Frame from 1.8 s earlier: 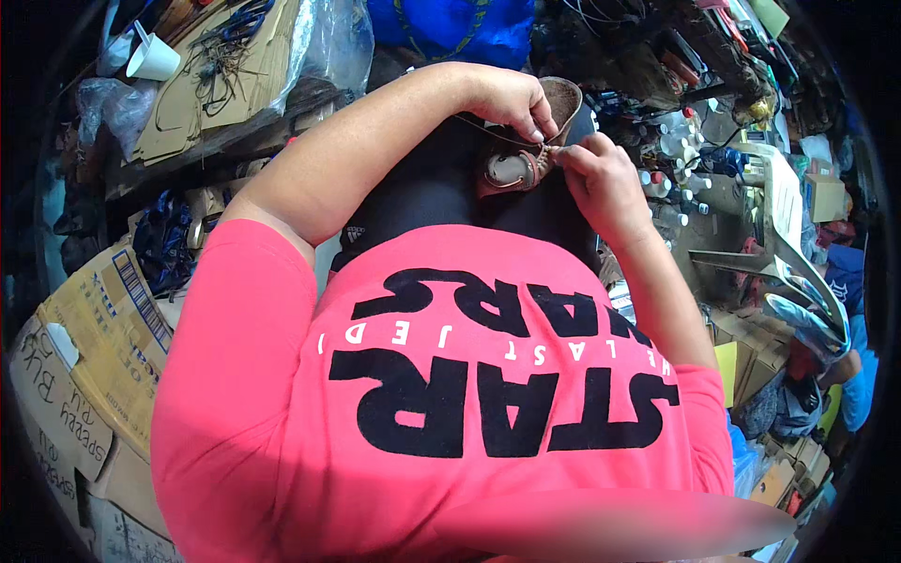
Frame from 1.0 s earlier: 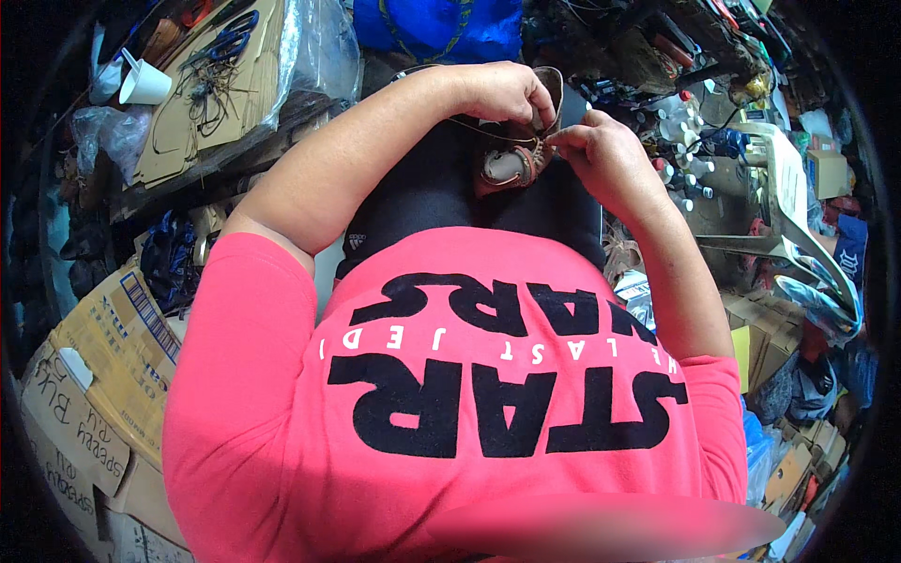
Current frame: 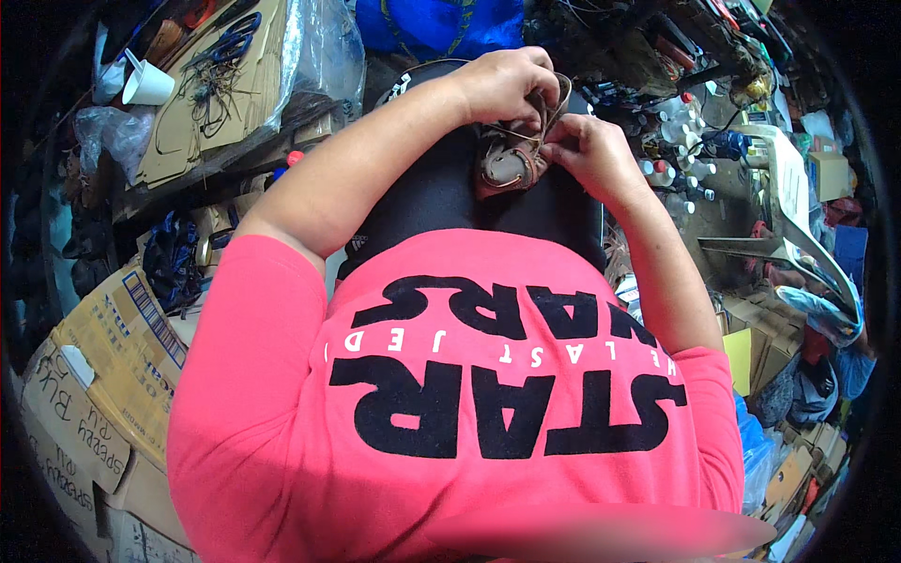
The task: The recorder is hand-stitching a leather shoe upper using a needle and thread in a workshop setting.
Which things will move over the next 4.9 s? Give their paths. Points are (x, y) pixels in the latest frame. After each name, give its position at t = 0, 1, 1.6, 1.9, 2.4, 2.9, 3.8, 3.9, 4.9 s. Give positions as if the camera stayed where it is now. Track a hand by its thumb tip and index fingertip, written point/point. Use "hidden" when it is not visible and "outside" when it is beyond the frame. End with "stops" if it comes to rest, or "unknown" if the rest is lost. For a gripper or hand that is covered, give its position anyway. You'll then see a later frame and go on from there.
tan stitching thread: (524, 137) (518, 123) (553, 138) (568, 158) (532, 135) (528, 134) (515, 127) (516, 128) (541, 143)
metal sewing needle: hidden hidden hidden (599, 167) (561, 145) (558, 142) (550, 139) stops
left hand: (530, 118)/(551, 100) (428, 15)/(417, 55) (562, 126)/(557, 88) (559, 126)/(552, 90) (543, 125)/(559, 118) (550, 124)/(562, 120) (480, 90)/(522, 81) (487, 109)/(518, 103) (516, 127)/(532, 126)
right hand: (556, 145)/(554, 138) (657, 151)/(648, 182) (561, 153)/(571, 151) (600, 176)/(612, 185) (582, 162)/(574, 148) (578, 155)/(572, 141) (570, 162)/(560, 147) (573, 166)/(558, 144) (577, 149)/(556, 137)

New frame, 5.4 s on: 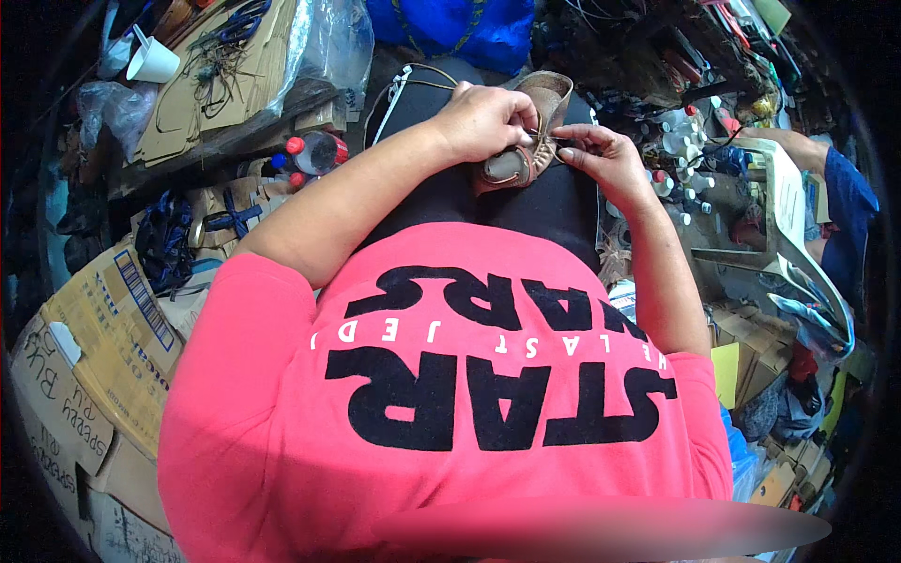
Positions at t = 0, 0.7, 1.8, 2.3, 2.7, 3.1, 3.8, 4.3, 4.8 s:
tan stitching thread: (539, 142) (553, 142) (529, 124) (519, 123) (525, 133) (521, 130) (529, 136) (524, 136) (522, 134)
left hand: (520, 137)/(528, 124) (516, 133)/(520, 128) (521, 75)/(518, 82) (145, 65)/(139, 59) (374, 76)/(388, 34) (365, 102)/(364, 104) (543, 132)/(543, 114) (535, 139)/(547, 134) (534, 123)/(555, 103)
right hand: (560, 154)/(555, 133) (576, 165)/(582, 160) (614, 82)/(598, 84) (715, 243)/(717, 236) (643, 200)/(649, 171) (640, 182)/(648, 187) (575, 147)/(571, 136) (573, 160)/(561, 151) (557, 145)/(555, 141)

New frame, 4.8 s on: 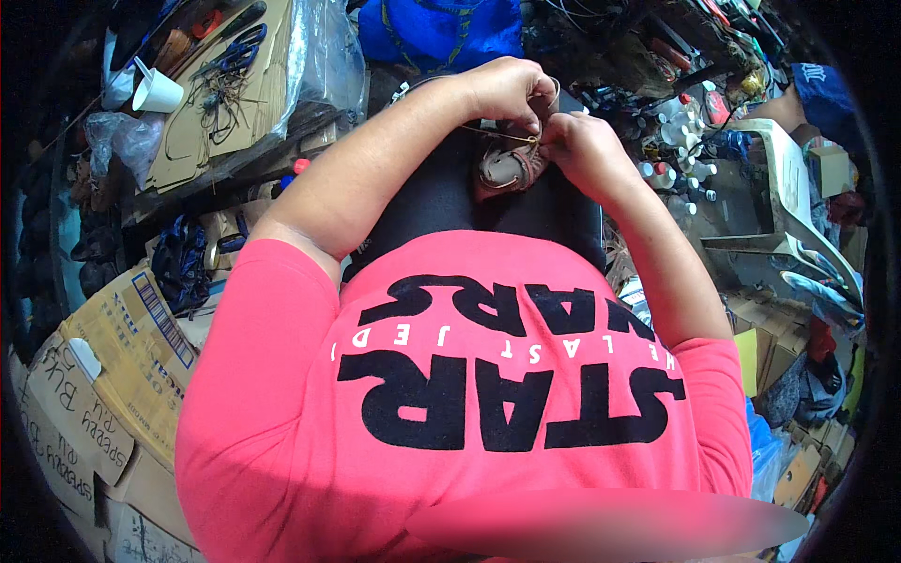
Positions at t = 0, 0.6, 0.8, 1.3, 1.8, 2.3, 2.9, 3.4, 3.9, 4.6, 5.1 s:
tan stitching thread: (517, 138) (516, 121) (516, 124) (510, 126) (546, 141) (567, 157) (546, 147) (541, 141) (541, 140) (517, 125) (540, 139)
metal sewing needle: hidden hidden hidden hidden hidden (580, 145) (556, 142) (551, 136) stops
left hand: (528, 126)/(546, 105) (426, 37)/(431, 70) (430, 21)/(431, 61) (391, 38)/(394, 64) (553, 121)/(548, 84) (547, 121)/(547, 95) (537, 126)/(550, 119) (541, 134)/(557, 118) (537, 134)/(557, 114) (482, 110)/(513, 101) (509, 132)/(524, 126)
right hand: (552, 145)/(549, 141) (632, 108)/(610, 108) (636, 115)/(624, 137) (639, 177)/(630, 180) (556, 150)/(570, 148) (602, 167)/(596, 159) (580, 156)/(568, 141) (579, 143)/(562, 134) (570, 144)/(556, 134) (573, 162)/(558, 144) (583, 154)/(558, 137)

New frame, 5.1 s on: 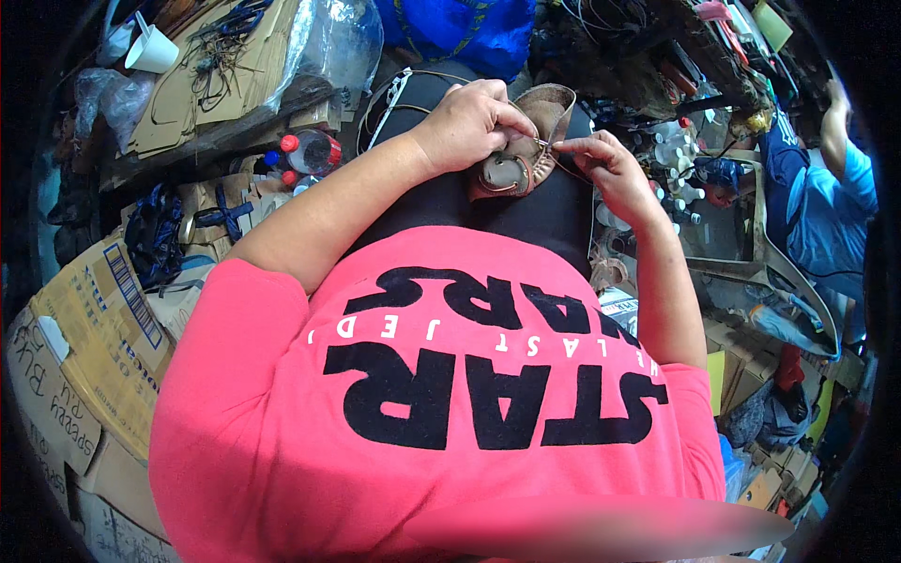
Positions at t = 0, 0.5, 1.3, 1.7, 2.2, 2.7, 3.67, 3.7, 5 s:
brown leather shoe upper: (528, 144) (529, 142) (529, 143) (531, 145) (529, 144) (537, 149) (540, 160) stops
tan stitching thread: (542, 145) (541, 148) (541, 149) (541, 146) (554, 148) (567, 146) (568, 146) (566, 138) (526, 134)
left hand: (511, 134)/(528, 130) (512, 137)/(527, 135) (520, 143)/(527, 131) (524, 138)/(527, 128) (527, 140)/(531, 137) (531, 142)/(534, 137) (560, 119)/(555, 132) (545, 115)/(536, 127) (458, 122)/(452, 116)
right hand: (581, 166)/(559, 146) (585, 159)/(558, 143) (564, 160)/(557, 142) (562, 150)/(565, 147) (594, 168)/(596, 165) (619, 138)/(623, 137) (598, 93)/(581, 95) (610, 95)/(594, 97) (571, 170)/(573, 174)

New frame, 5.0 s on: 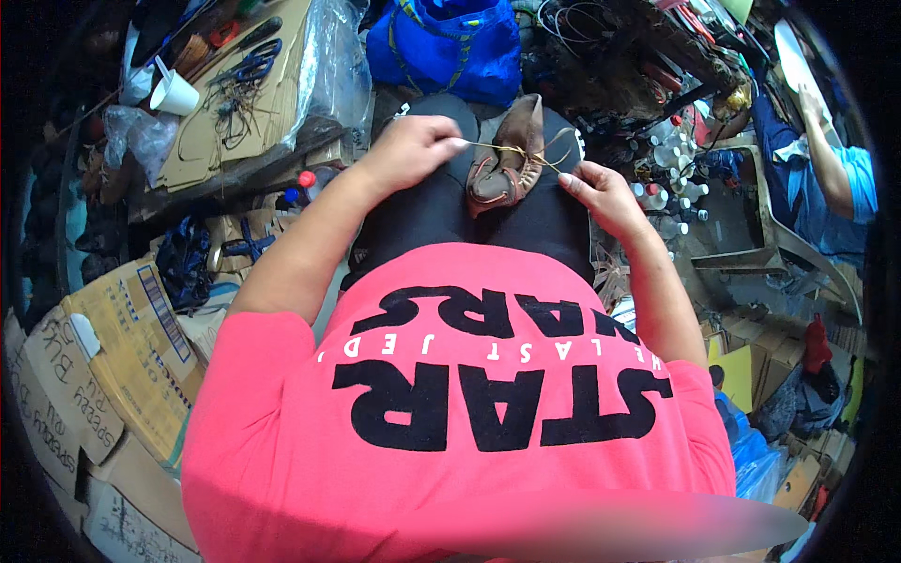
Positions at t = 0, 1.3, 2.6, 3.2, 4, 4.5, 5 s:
brown leather shoe upper: (510, 158) (516, 160) (509, 160) (509, 158) (538, 160) (539, 160) (506, 151)
tan stitching thread: (518, 151) (523, 158) (507, 137) (501, 143) (548, 178) stops
left hand: (454, 146)/(449, 142) (527, 157)/(535, 150) (442, 63)/(445, 99) (397, 69)/(402, 88) (496, 187)/(515, 157) (512, 209)/(501, 178) (480, 168)/(490, 142)
right hand: (564, 179)/(568, 183) (554, 173)/(549, 163) (623, 123)/(601, 126) (624, 180)/(617, 181) (576, 155)/(581, 153) (563, 154)/(570, 156) (550, 137)/(552, 136)

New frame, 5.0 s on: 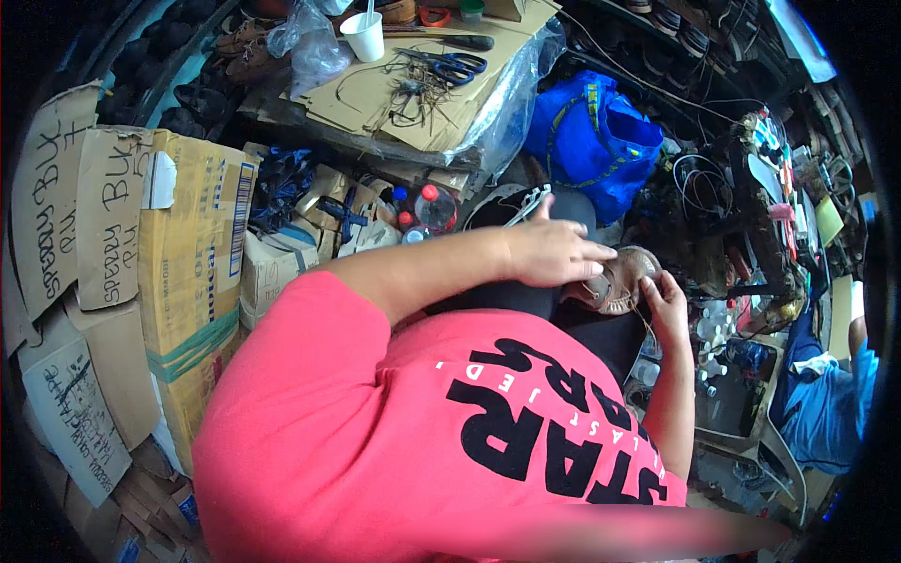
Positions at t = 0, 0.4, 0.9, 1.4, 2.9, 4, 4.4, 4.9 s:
brown leather shoe upper: (617, 279) (615, 279) (629, 289) (629, 289) (643, 280) (643, 277) stops
black-handled awl: (462, 41) (515, 73) (597, 140) (679, 236) (672, 332) (654, 332) (652, 325) (652, 321)
left hand: (591, 281)/(603, 262) (492, 44)/(503, 34) (464, 45)/(475, 33) (650, 269)/(672, 275) (620, 312)/(622, 296) (616, 306)/(626, 288) stops
right hand: (641, 278)/(641, 278) (643, 282)/(642, 273) (688, 278)/(687, 266) (698, 247)/(666, 228) (664, 325)/(660, 326) (648, 352)/(654, 330) (642, 328)/(647, 312) (643, 325)/(648, 313)

